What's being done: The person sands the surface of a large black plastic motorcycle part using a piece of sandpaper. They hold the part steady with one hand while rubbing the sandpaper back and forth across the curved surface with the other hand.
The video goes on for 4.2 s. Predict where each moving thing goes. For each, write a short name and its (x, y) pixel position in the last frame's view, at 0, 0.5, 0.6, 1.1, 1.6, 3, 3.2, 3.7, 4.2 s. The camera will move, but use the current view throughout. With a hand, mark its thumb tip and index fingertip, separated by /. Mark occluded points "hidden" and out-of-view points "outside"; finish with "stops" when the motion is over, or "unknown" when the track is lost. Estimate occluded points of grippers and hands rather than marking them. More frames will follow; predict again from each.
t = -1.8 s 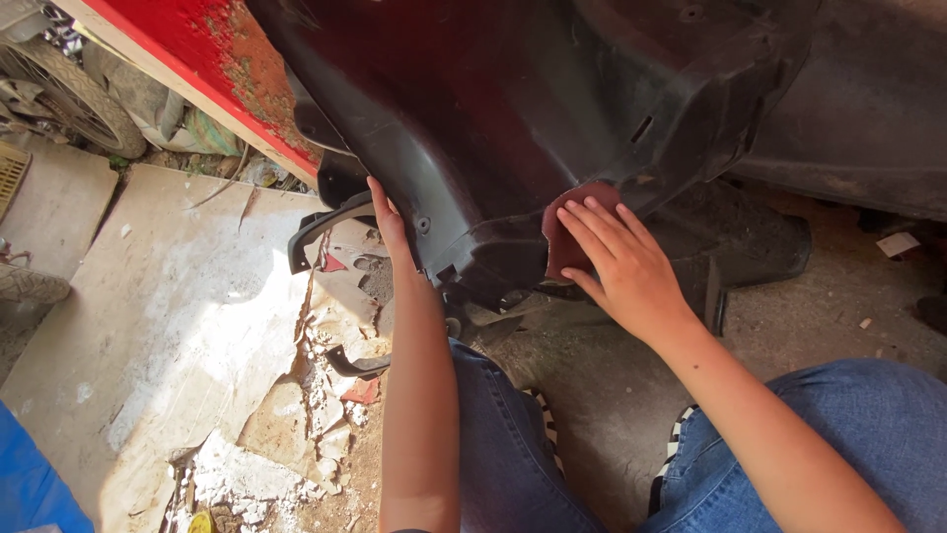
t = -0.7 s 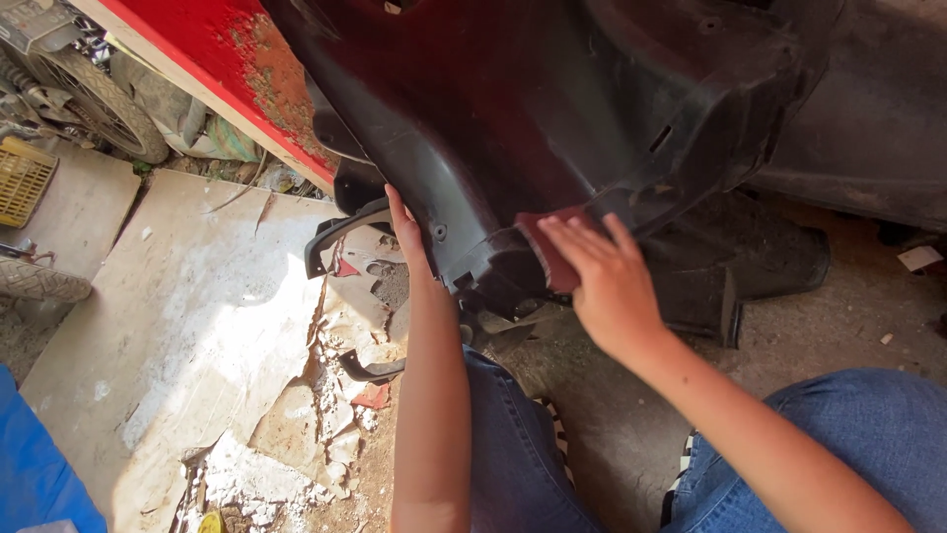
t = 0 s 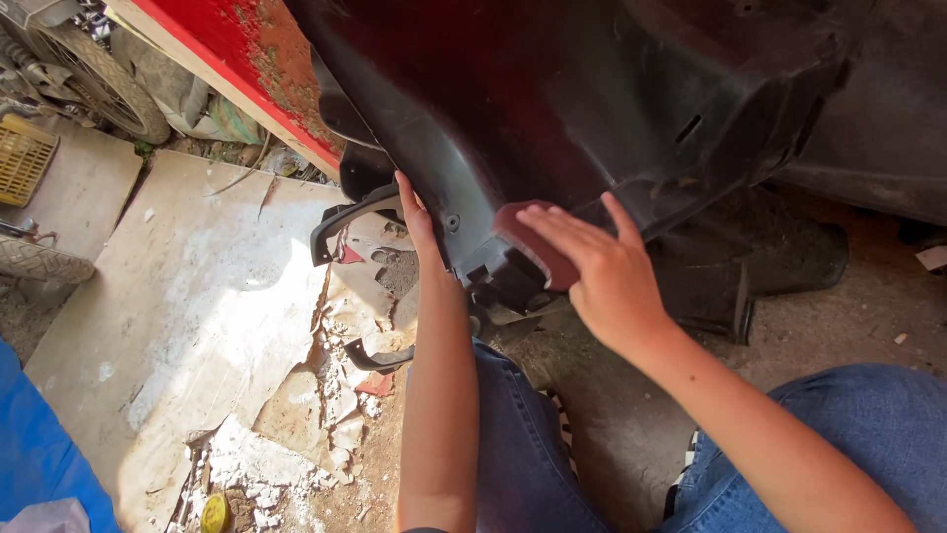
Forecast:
reddish-brown sandpaper piece: (540, 241) (549, 245) (547, 245) (567, 233) (576, 225) (590, 249) (607, 243) (583, 254) (580, 210)
large black plastic motorcycle panel: (580, 101) (577, 103) (578, 102) (576, 106) (575, 106) (577, 103) (574, 104) (576, 101) (580, 46)
right hand: (585, 262)/(536, 206) (595, 269)/(545, 212) (590, 262)/(540, 211) (601, 258)/(558, 209) (610, 255)/(560, 206) (610, 280)/(579, 228) (619, 273)/(588, 224) (538, 321)/(585, 248) (536, 281)/(581, 199)

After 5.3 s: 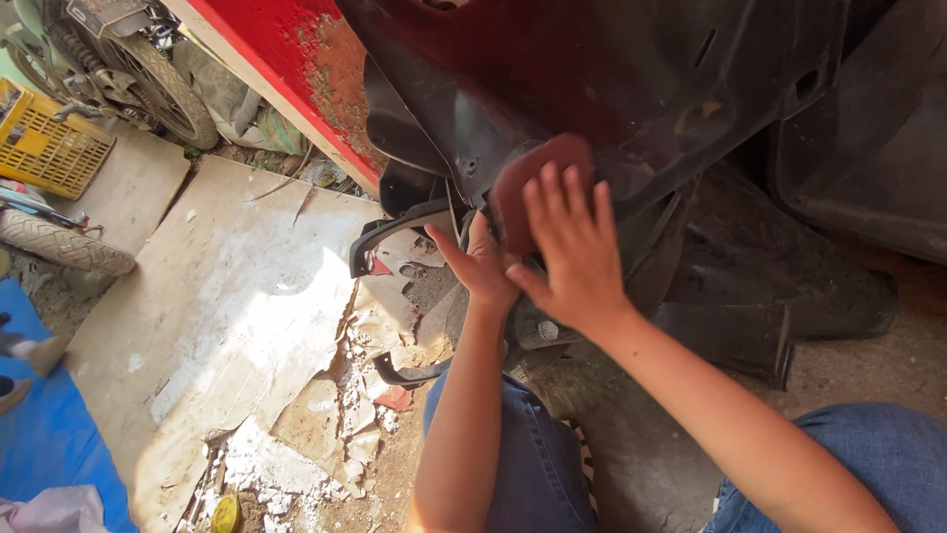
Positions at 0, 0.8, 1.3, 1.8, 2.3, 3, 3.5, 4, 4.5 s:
reddish-brown sandpaper piece: (542, 191) (550, 204) (573, 202) (569, 220) (618, 185) (629, 179) (581, 220) (599, 202) (598, 201)
left hand: (429, 229)/(503, 187) (429, 221)/(494, 178) (438, 221)/(499, 181) (438, 219)/(494, 179) (445, 218)/(496, 181) (454, 214)/(498, 179) stops
right hand: (504, 269)/(528, 189) (536, 253)/(554, 190) (549, 239)/(570, 177) (549, 265)/(575, 195) (591, 228)/(637, 161) (594, 226)/(645, 161) (569, 260)/(605, 197) (584, 243)/(624, 176) (574, 253)/(622, 185)

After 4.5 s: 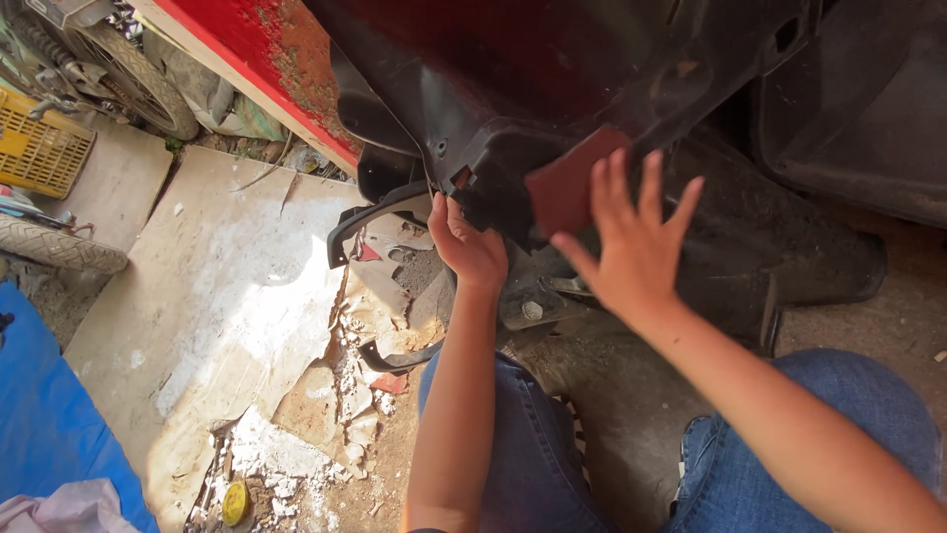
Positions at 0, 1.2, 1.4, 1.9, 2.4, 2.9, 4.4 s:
reddish-brown sandpaper piece: (576, 184) (549, 208) (633, 141) (606, 186) (657, 147) (594, 190) (654, 128)
large black plastic motorcycle panel: (576, 19) (582, 16) (587, 14) (595, 12) (591, 21) (580, 16) (572, 24)
left hand: (433, 200)/(467, 167) (437, 199)/(466, 159) (445, 202)/(469, 165) (456, 203)/(468, 158) (517, 222)/(514, 192) (494, 202)/(534, 232) (436, 200)/(488, 229)
right hand: (552, 240)/(602, 164) (544, 271)/(577, 186) (600, 206)/(652, 125) (594, 232)/(636, 157) (639, 191)/(688, 125) (581, 241)/(608, 172) (642, 170)/(685, 110)

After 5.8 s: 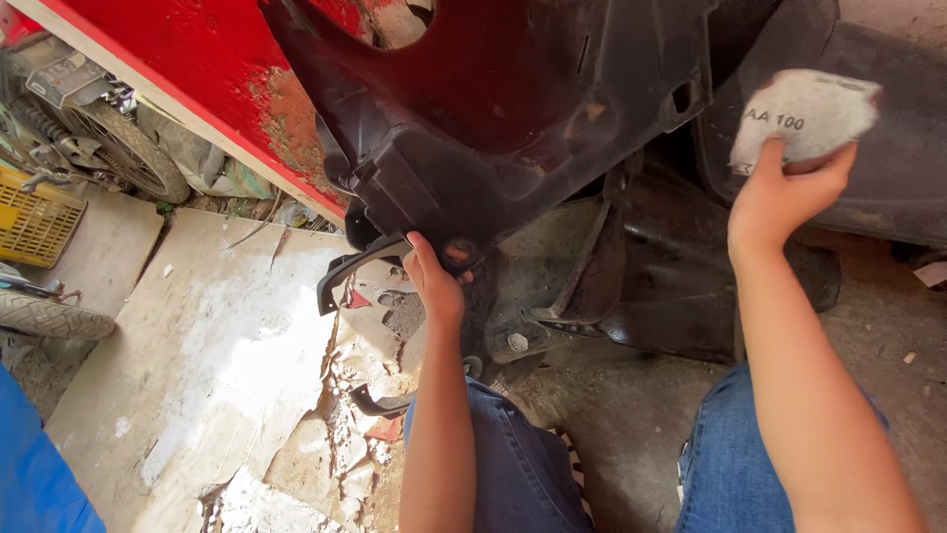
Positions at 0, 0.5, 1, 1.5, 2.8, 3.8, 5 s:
reddish-brown sandpaper piece: (803, 120) (681, 125) (710, 104) (666, 130) (610, 158) (669, 86) (567, 149)
right hand: (772, 138)/(818, 112) (646, 167)/(694, 130) (700, 115)/(690, 102) (677, 129)/(660, 125) (624, 153)/(615, 164) (653, 132)/(680, 86) (550, 195)/(552, 166)

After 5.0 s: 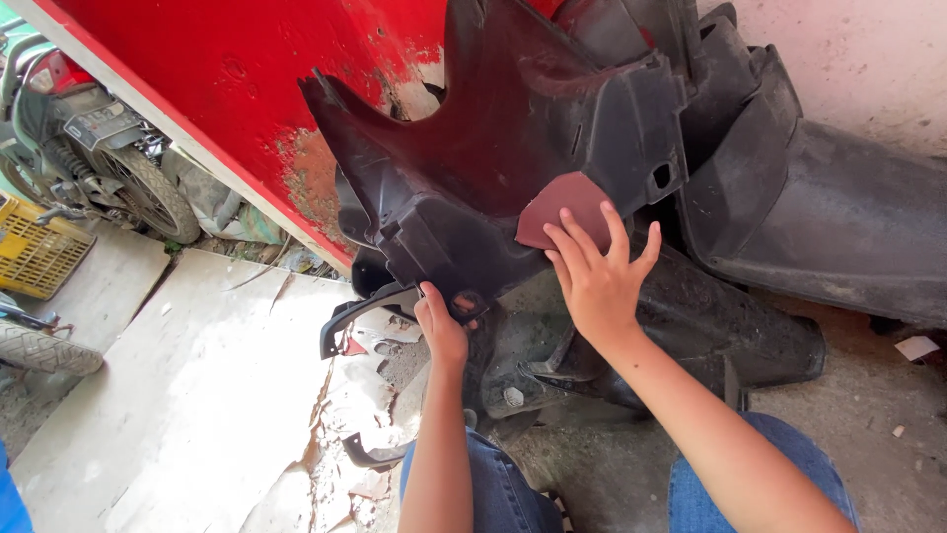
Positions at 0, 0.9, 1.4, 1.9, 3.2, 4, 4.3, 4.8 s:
reddish-brown sandpaper piece: (565, 213) (546, 231) (551, 229) (549, 235) (527, 233) (481, 233) (471, 228) (457, 213)
left hand: (423, 285)/(467, 308) (420, 286)/(462, 304) (421, 287)/(461, 305) (422, 288)/(465, 305) (425, 285)/(469, 304) (416, 290)/(462, 300) (408, 290)/(454, 288) (410, 290)/(460, 292)
right hand: (550, 251)/(552, 226) (554, 277)/(534, 249) (553, 266)/(545, 244) (548, 265)/(541, 245) (519, 261)/(512, 234) (490, 278)/(469, 242) (485, 274)/(457, 236) (473, 253)/(448, 221)

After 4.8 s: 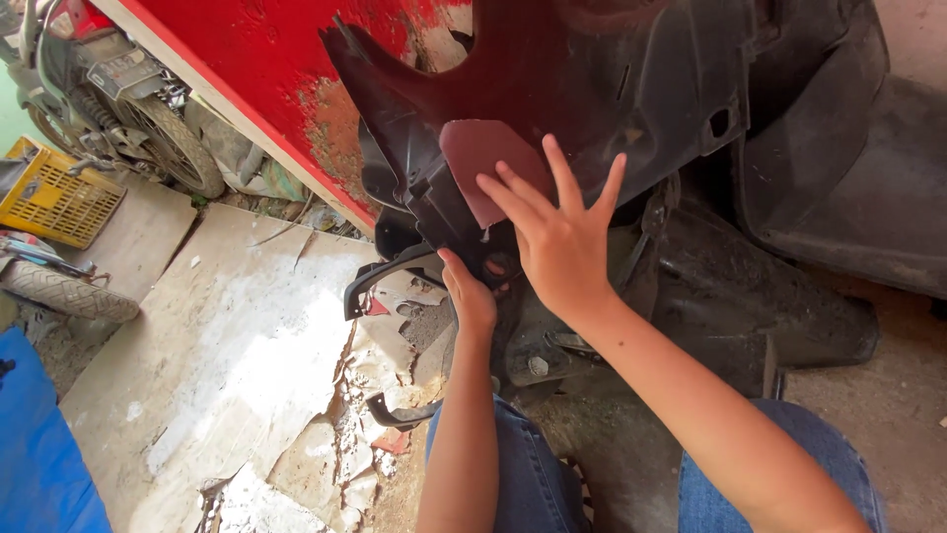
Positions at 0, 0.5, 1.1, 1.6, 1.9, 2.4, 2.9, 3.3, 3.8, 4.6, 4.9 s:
reddish-brown sandpaper piece: (493, 169) (497, 169) (537, 163) (540, 161) (540, 161) (529, 159) (517, 158) (489, 170) (484, 190) (467, 203) (457, 199)
left hand: (438, 251)/(490, 256) (437, 250)/(490, 259) (435, 250)/(489, 263) (436, 251)/(489, 270) (437, 253)/(492, 272) (434, 256)/(491, 275) (436, 256)/(494, 276) (437, 262)/(494, 277) (437, 260)/(494, 271) (435, 274)/(497, 266) (435, 283)/(497, 255)
right hand: (510, 213)/(486, 177) (527, 210)/(530, 149) (581, 188)/(576, 117) (713, 104)/(703, 171) (610, 162)/(643, 165) (533, 199)/(534, 180) (529, 177)/(535, 164) (484, 189)/(507, 192) (466, 220)/(476, 177) (438, 233)/(438, 165) (426, 222)/(431, 149)

